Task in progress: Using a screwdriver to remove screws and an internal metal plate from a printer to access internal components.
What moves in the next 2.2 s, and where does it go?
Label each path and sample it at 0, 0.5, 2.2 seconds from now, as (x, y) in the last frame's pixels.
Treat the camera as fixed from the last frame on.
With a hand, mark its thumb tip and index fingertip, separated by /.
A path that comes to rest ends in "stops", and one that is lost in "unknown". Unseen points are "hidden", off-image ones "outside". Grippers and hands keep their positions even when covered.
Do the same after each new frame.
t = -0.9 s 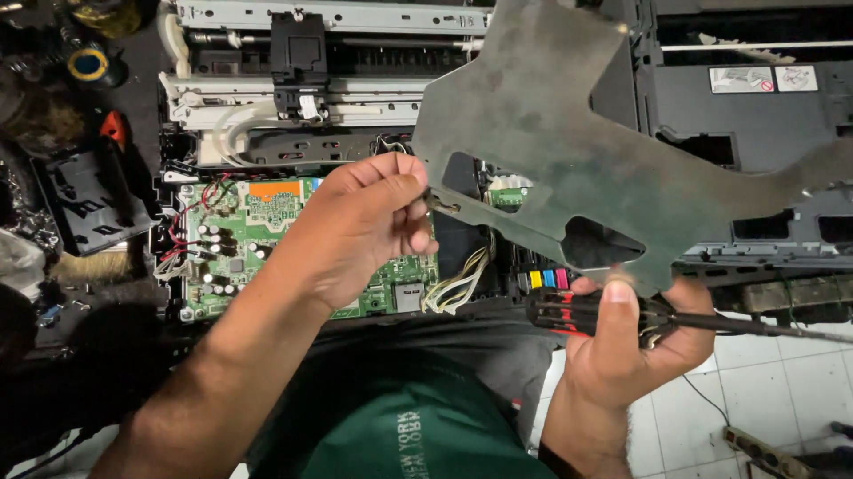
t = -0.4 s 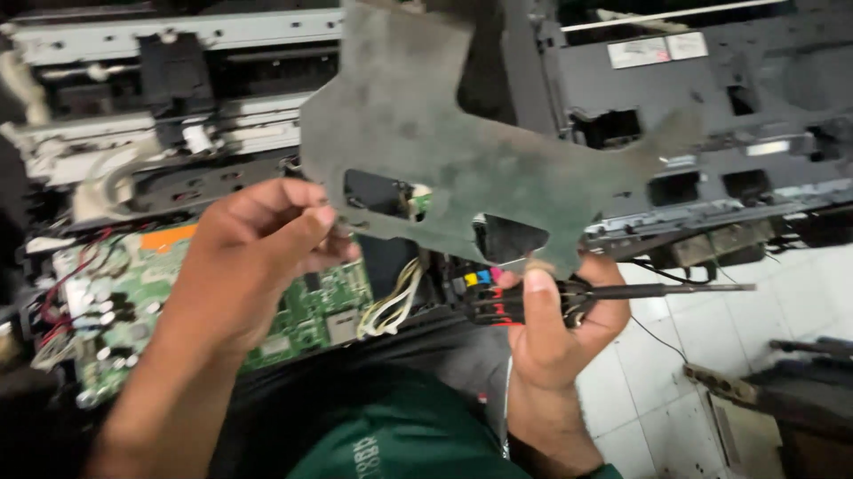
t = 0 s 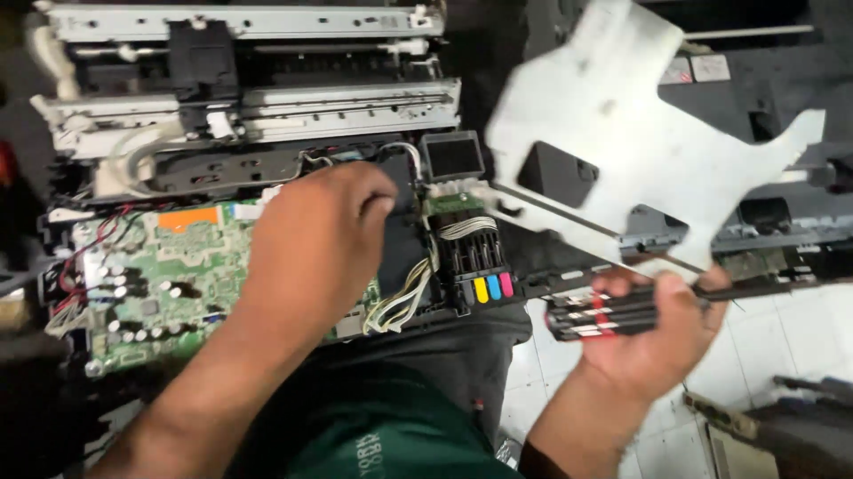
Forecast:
metal plate with cutouts: (633, 146) (654, 180) (755, 114)
red and black screwdriver: (646, 309) (673, 317) (847, 294)
left hand: (375, 200)/(389, 204) (378, 196)/(390, 183) (274, 438)/(307, 375)
right hand: (663, 279)/(695, 272) (696, 291)/(721, 297) (822, 281)/(819, 271)

